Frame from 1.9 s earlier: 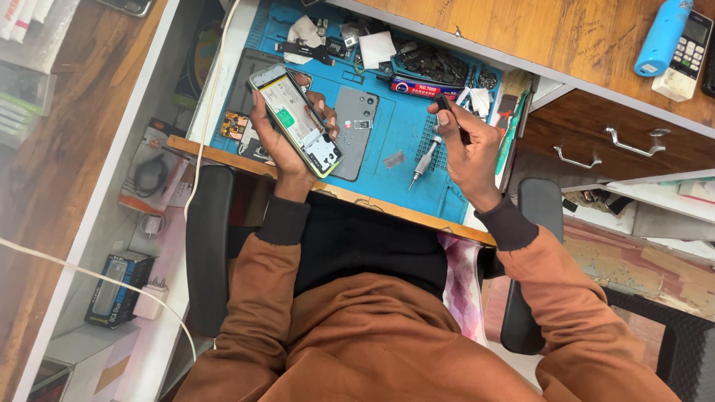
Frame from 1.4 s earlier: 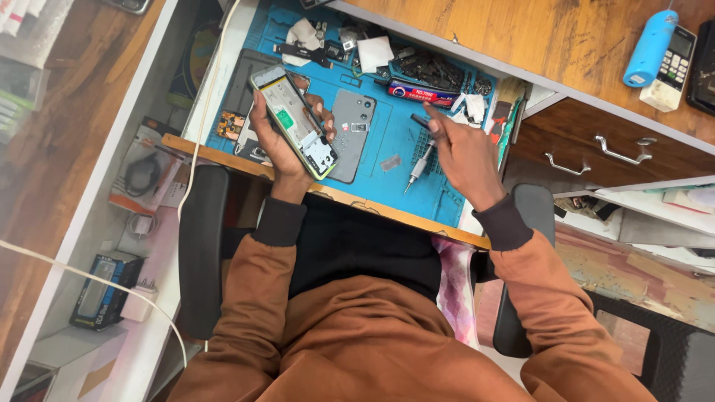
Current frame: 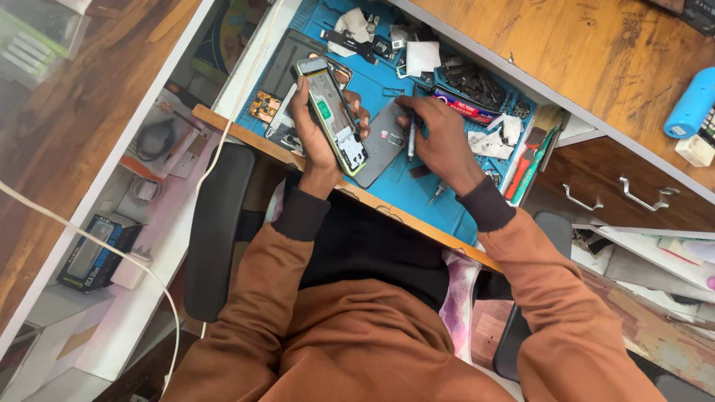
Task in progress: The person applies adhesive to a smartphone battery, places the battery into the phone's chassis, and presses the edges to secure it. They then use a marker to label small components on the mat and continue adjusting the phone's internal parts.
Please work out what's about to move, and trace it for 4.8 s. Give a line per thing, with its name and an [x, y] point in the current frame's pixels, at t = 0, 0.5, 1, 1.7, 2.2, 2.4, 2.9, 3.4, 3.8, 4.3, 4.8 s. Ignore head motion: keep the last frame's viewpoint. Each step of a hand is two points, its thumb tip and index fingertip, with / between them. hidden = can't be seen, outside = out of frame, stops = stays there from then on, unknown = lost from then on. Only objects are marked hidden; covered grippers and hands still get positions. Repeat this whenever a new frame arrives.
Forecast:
black marker pen: [412, 136] [430, 115] [427, 119] [429, 118] [428, 117] [425, 118] [427, 118] stops
left hand: [294, 80]/[342, 82] [297, 80]/[344, 84] [299, 80]/[346, 84] [299, 80]/[345, 84] [301, 83]/[347, 86] [312, 85]/[353, 89] [319, 86]/[355, 93] stops
right hand: [401, 116]/[398, 97] [400, 115]/[395, 114] stops

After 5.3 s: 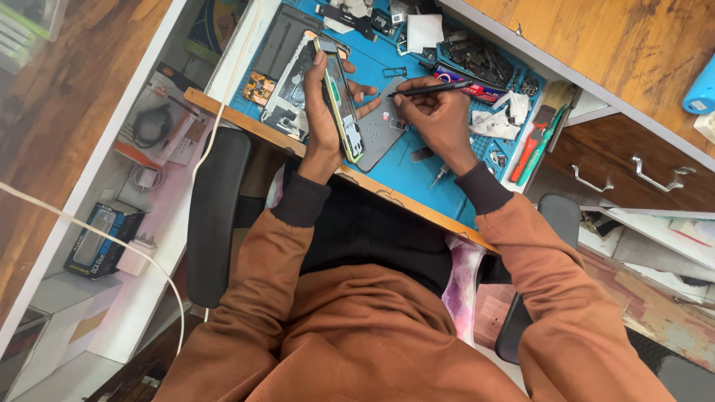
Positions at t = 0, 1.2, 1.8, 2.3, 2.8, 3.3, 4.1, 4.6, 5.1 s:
black marker pen: [432, 88] [431, 92] [433, 90] [434, 91] [437, 87] [434, 87] [435, 88] [462, 77] [497, 130]
right hand: [399, 98]/[401, 90] [398, 102]/[400, 92] [400, 100]/[401, 91] [399, 97]/[400, 90] [402, 94]/[405, 85] [401, 95]/[405, 86] [403, 93]/[404, 86] [426, 80]/[423, 72] [477, 106]/[465, 102]

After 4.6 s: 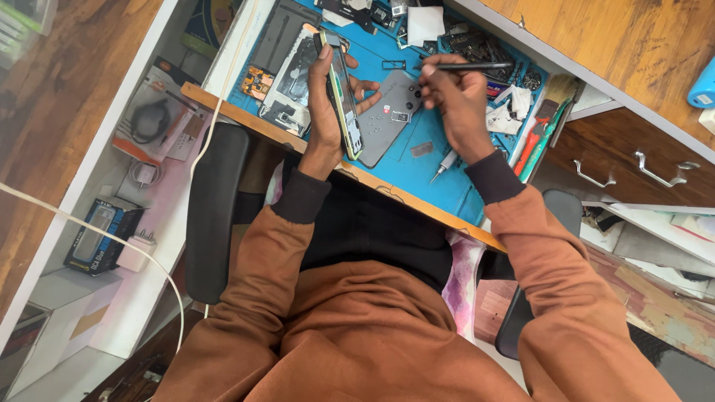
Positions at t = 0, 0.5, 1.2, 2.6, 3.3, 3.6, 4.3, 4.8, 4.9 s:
opened smartphone with green-edged frame: [341, 95] [340, 96] [344, 96] [364, 102] [368, 106] [371, 110] [368, 105] stops
black marker pen: [466, 67] [502, 121] [500, 121] [462, 109] [464, 102] [455, 94] [463, 101] [494, 102] [490, 106]
black marker cap: hidden [453, 113] [462, 97] [396, 87] [402, 95] [398, 107] [403, 101] [454, 111] [454, 111]
left hand: [318, 56]/[354, 66] [318, 57]/[356, 66] [323, 54]/[359, 65] [356, 62]/[386, 69] [365, 68]/[394, 75] [372, 75]/[405, 81] [349, 64]/[403, 71] [346, 64]/[399, 66] [345, 65]/[399, 67]
right hand: [428, 71]/[426, 63] [481, 97]/[469, 93] [467, 104]/[471, 92] [439, 92]/[413, 77] [449, 85]/[421, 85] [423, 88]/[424, 96] [415, 102]/[408, 95] [460, 94]/[456, 104] [471, 85]/[455, 91]

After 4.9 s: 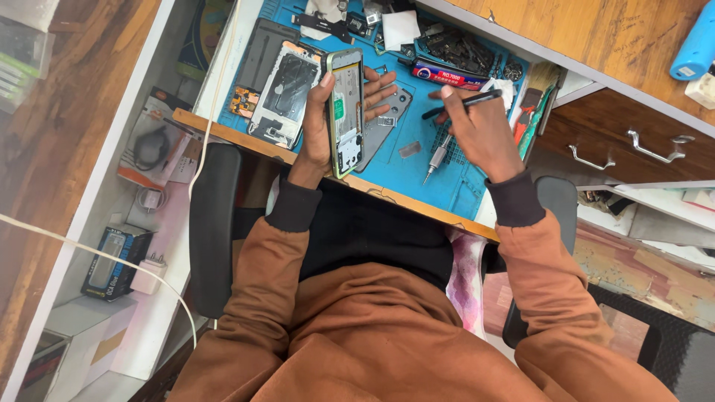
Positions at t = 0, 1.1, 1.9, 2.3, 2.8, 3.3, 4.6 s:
opened smartphone with green-edged frame: [346, 113] [342, 113] [343, 112] [344, 112] [342, 110] [348, 106] [330, 112]
black marker pen: [463, 104] [451, 98] [459, 98] [478, 78] [594, 18] [605, 37] [605, 37]
black marker cap: [432, 113] [438, 115] [441, 115] [441, 90] [571, 12] [574, 30] [574, 30]
left hand: [322, 80]/[376, 76] [323, 81]/[372, 78] [323, 82]/[371, 80] [324, 73]/[372, 74] [324, 73]/[370, 70] [343, 80]/[345, 58] [321, 68]/[317, 46]
right hand: [446, 86]/[435, 94] [461, 80]/[463, 62] [472, 79]/[472, 75] [504, 70]/[499, 62] [597, 27]/[605, 12] [363, 163]/[363, 130] [386, 165]/[368, 133]

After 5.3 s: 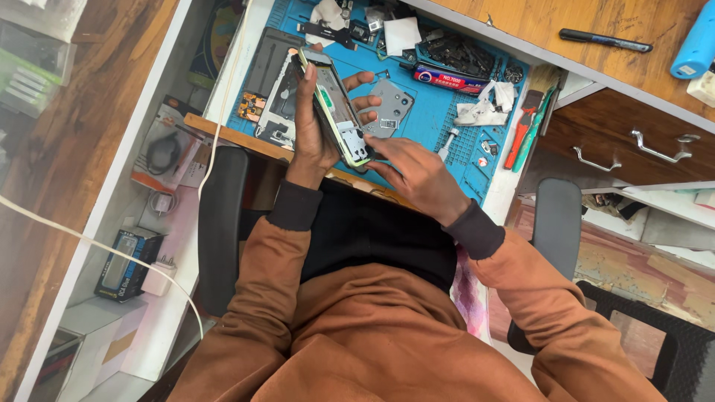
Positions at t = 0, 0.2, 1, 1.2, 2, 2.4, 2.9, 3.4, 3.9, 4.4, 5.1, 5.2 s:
opened smartphone with green-edged frame: [335, 109] [331, 109] [341, 106] [346, 105] [341, 107] [345, 108] [350, 105] [355, 111] [355, 116] [355, 119] stops
left hand: [303, 72]/[320, 42] [295, 73]/[325, 43] [320, 72]/[321, 59] [323, 72]/[317, 58] [300, 74]/[349, 71] [306, 73]/[346, 72] [320, 69]/[345, 70] [319, 65]/[366, 69] [327, 76]/[347, 56] [318, 73]/[348, 52] [311, 72]/[354, 45] [312, 70]/[355, 44]
right hand: [369, 171]/[368, 139] [378, 163]/[371, 145] [375, 161]/[375, 141] [381, 154]/[382, 138] [380, 164]/[376, 139] [385, 158]/[382, 136] [386, 157]/[385, 140] [386, 151]/[390, 133] [389, 147]/[386, 121] [378, 171]/[377, 132] [367, 159]/[385, 107] [364, 155]/[382, 104]

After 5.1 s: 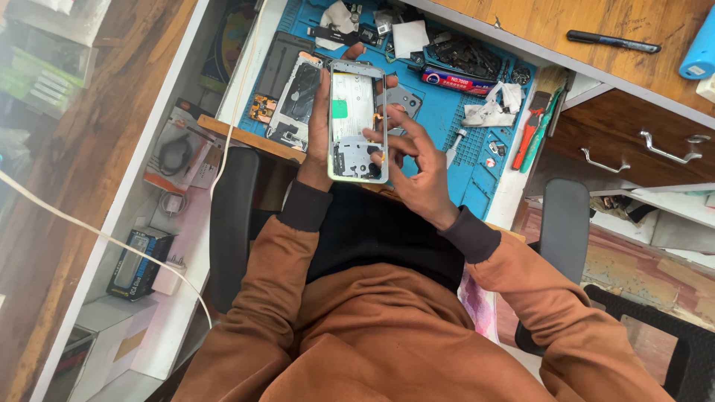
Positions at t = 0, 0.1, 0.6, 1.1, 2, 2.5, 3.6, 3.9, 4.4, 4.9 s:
opened smartphone with green-edged frame: [357, 121] [360, 120] [364, 121] [365, 123] [371, 124] [363, 120] [370, 124] stops
left hand: [318, 72]/[361, 46] [319, 70]/[361, 45] [324, 74]/[365, 50] [326, 75]/[367, 51] [332, 75]/[372, 50] [319, 72]/[360, 47] [332, 75]/[370, 55] [334, 76]/[373, 58] [334, 76]/[371, 58] [340, 79]/[376, 62]
right hand: [373, 157]/[391, 106] [370, 153]/[388, 103] [366, 154]/[374, 119] [365, 155]/[375, 121] [385, 155]/[380, 120] [398, 153]/[403, 124] [388, 151]/[400, 152] [390, 153]/[400, 152] [395, 150]/[403, 147] [388, 154]/[401, 148]

